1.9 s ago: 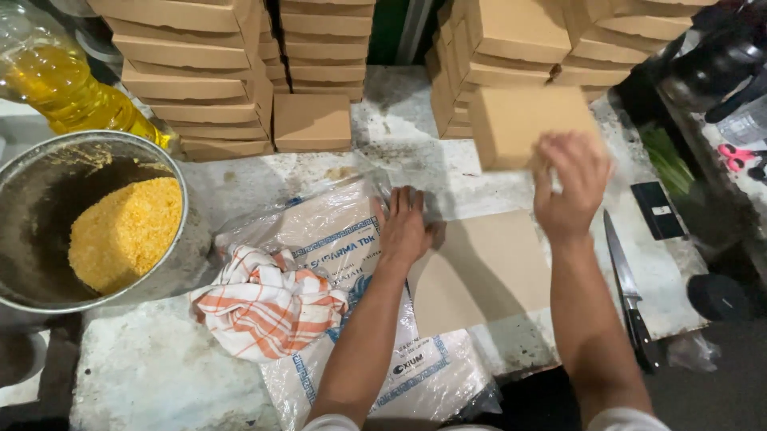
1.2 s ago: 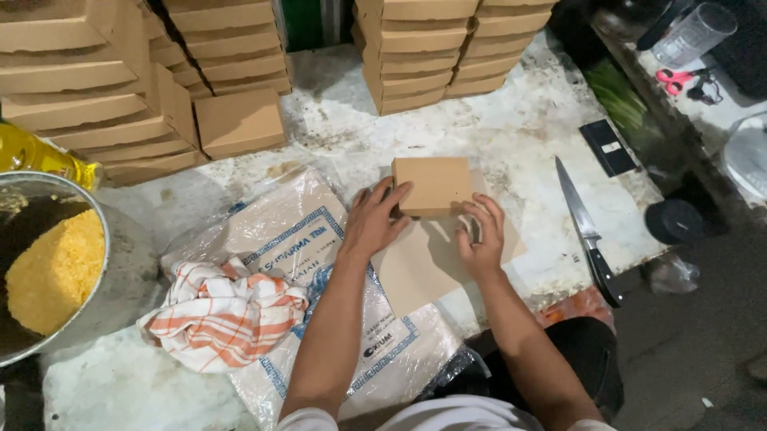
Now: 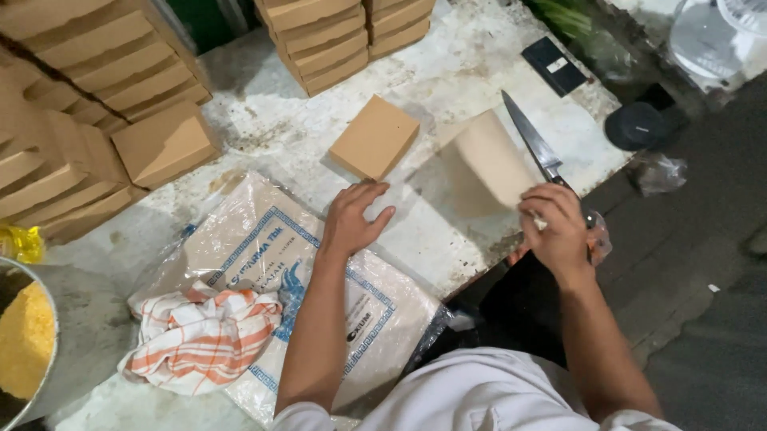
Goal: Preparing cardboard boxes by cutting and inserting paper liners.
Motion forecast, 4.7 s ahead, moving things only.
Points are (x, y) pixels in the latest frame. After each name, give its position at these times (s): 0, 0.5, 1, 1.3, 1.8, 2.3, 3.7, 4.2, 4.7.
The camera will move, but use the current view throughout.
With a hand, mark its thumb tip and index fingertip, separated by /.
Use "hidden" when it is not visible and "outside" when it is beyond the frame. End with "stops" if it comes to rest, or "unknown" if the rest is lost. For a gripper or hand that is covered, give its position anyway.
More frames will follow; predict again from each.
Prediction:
brown paper sheet: (485, 168) (503, 165) (490, 170) (468, 167) (467, 172) (475, 191) (460, 204) stops
left hand: (392, 211)/(389, 185) (403, 220)/(404, 188) (416, 234)/(420, 206) (461, 256)/(459, 206) (460, 263)/(470, 224) (462, 251)/(455, 213) (446, 254)/(447, 225) stops
right hand: (526, 207)/(521, 204) (485, 231)/(504, 195) (516, 210)/(526, 193) (474, 247)/(480, 224) (509, 206)/(496, 168) (490, 267)/(505, 224) (472, 266)/(473, 231) (449, 263)/(468, 220) (449, 263)/(467, 220)

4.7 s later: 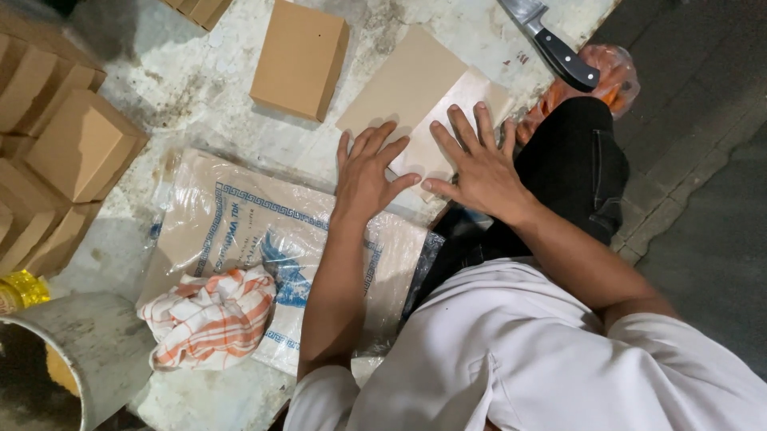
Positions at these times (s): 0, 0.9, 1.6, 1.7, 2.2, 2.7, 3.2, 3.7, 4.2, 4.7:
black-handled kitchen knife: (535, 24) (535, 24) (535, 24) (535, 24) (553, 48) (546, 33) stops
left hand: (420, 177)/(408, 139) (421, 180)/(406, 141) (421, 181)/(412, 144) (420, 181)/(411, 144) (419, 180)/(411, 142) (426, 167)/(401, 132) (425, 166)/(402, 129) (425, 168)/(402, 128) (432, 180)/(405, 134) (428, 194)/(411, 133)
right hand: (424, 184)/(434, 126) (426, 185)/(432, 127) (426, 182)/(431, 125) (428, 181)/(435, 121) (497, 106)/(529, 49) (472, 121)/(500, 72) (448, 151)/(479, 84) (454, 152)/(479, 74) (462, 152)/(469, 116) (505, 120)/(524, 80)

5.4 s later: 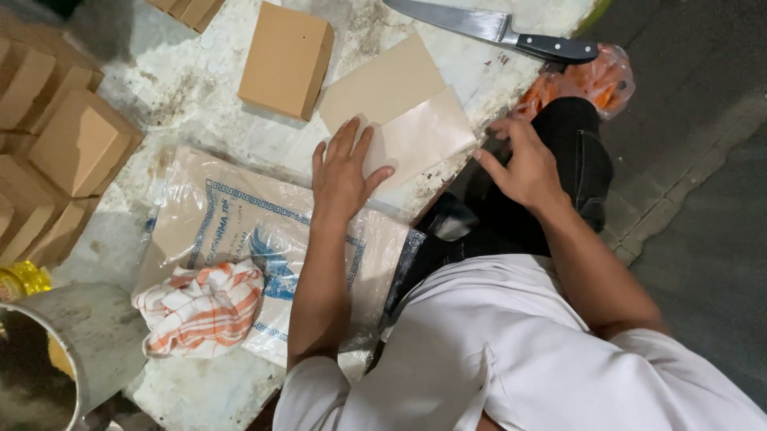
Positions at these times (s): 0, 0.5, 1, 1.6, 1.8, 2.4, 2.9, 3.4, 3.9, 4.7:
brown paper sheet: (398, 110) (412, 119) (439, 123) (418, 116) (421, 116) (426, 116) (423, 121) (418, 111) (416, 105) (414, 113)
black-handled kitchen knife: (503, 34) (503, 34) (503, 34) (546, 48) (593, 108) (564, 202) (505, 160) (507, 147) (507, 142) (507, 127)
left hand: (393, 169)/(371, 131) (457, 168)/(409, 139) (452, 167)/(445, 119) (464, 163)/(449, 106) (466, 156)/(453, 113) (451, 133)/(465, 116) (481, 116)/(464, 76) (488, 106)/(462, 60) (489, 103)/(457, 58) (491, 111)/(454, 60)
right hand: (475, 156)/(491, 128) (476, 161)/(481, 153) (499, 133)/(512, 114) (559, 82)/(560, 68) (600, 159)/(603, 147) (585, 239)/(586, 220) (515, 201)/(508, 181) (505, 189)/(492, 178) (509, 186)/(494, 178) (505, 174)/(497, 171)

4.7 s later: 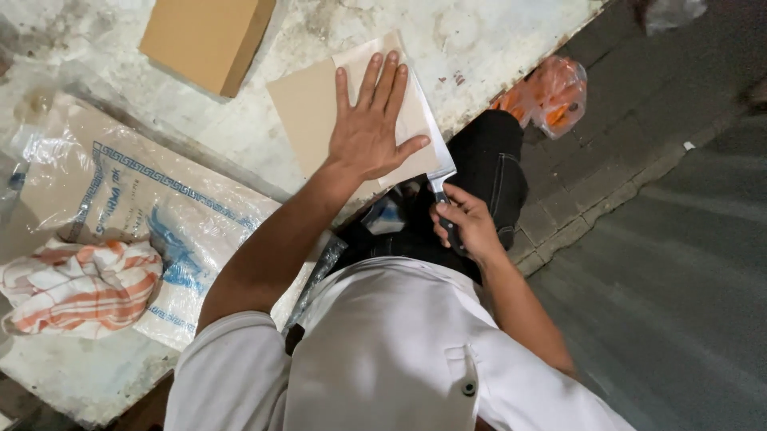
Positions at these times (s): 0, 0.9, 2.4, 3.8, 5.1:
brown paper sheet: (351, 117) (330, 122) (324, 122) (351, 128) (402, 120)
cut paper liner strip: hidden (388, 117) (381, 124) (374, 159) (122, 99)
black-handled kitchen knife: (439, 165) (474, 154) (486, 107) (468, 30) (468, 30)
left hand: (431, 136)/(405, 67) (416, 122)/(403, 74) (392, 111)/(388, 86) (388, 196)/(375, 186) (401, 211)/(392, 158)
right hand: (434, 201)/(429, 193) (467, 205)/(462, 186) (480, 169)/(488, 137) (424, 170)/(426, 147) (446, 172)/(464, 139)

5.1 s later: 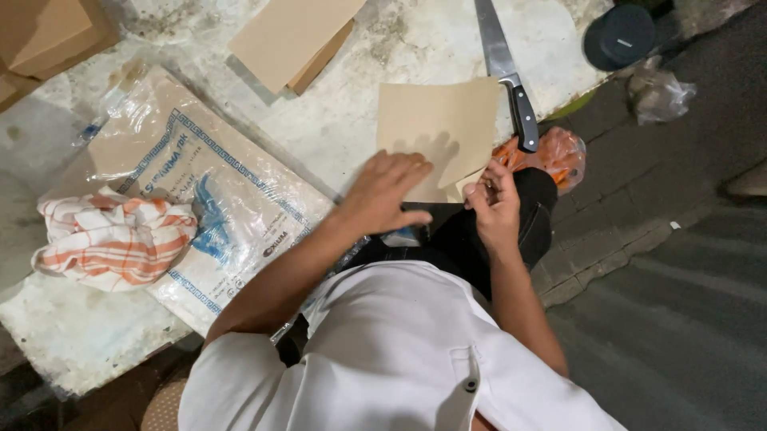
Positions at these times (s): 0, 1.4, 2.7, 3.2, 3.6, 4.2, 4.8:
brown paper sheet: (436, 138) (408, 134) (398, 129) (398, 128) (397, 127) (402, 125) (403, 120)
left hand: (427, 210)/(427, 162) (379, 159)/(350, 125) (365, 134)/(358, 115) (363, 133)/(358, 117) (362, 130)/(358, 118) (370, 130)/(373, 129) (399, 151)/(370, 121)
right hand: (468, 186)/(486, 161) (417, 174)/(424, 139) (398, 147)/(408, 115) (420, 140)/(436, 111) (433, 132)/(446, 111) (432, 134)/(444, 116) (403, 147)/(448, 98)

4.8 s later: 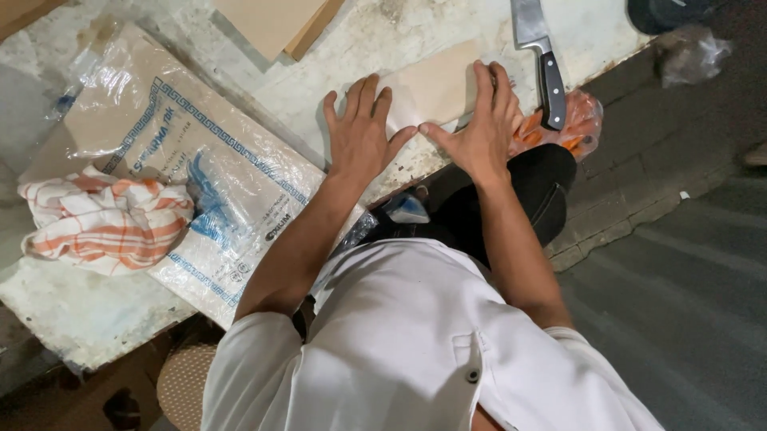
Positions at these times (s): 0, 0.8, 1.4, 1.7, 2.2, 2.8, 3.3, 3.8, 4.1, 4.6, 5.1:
black-handled kitchen knife: (536, 42) (536, 42) (536, 42) (536, 42) (536, 42) (536, 42) (542, 43) (550, 124) (506, 211) (498, 240) (498, 239)
left hand: (417, 125)/(384, 89) (405, 139)/(372, 95) (420, 150)/(432, 122) (410, 169)/(421, 146) (407, 180)/(410, 162) (405, 182)/(410, 161) (428, 185)/(429, 142) (429, 169)/(424, 152) (434, 164)/(427, 161) stops
right hand: (422, 122)/(476, 64) (466, 122)/(479, 93) (454, 126)/(434, 113) (455, 120)/(437, 113) (435, 145)/(426, 127) (475, 56)/(467, 41) (538, 88)/(574, 52) (530, 176)/(538, 152) (501, 258)/(508, 241) (513, 287)/(514, 265) (511, 287)/(512, 264)

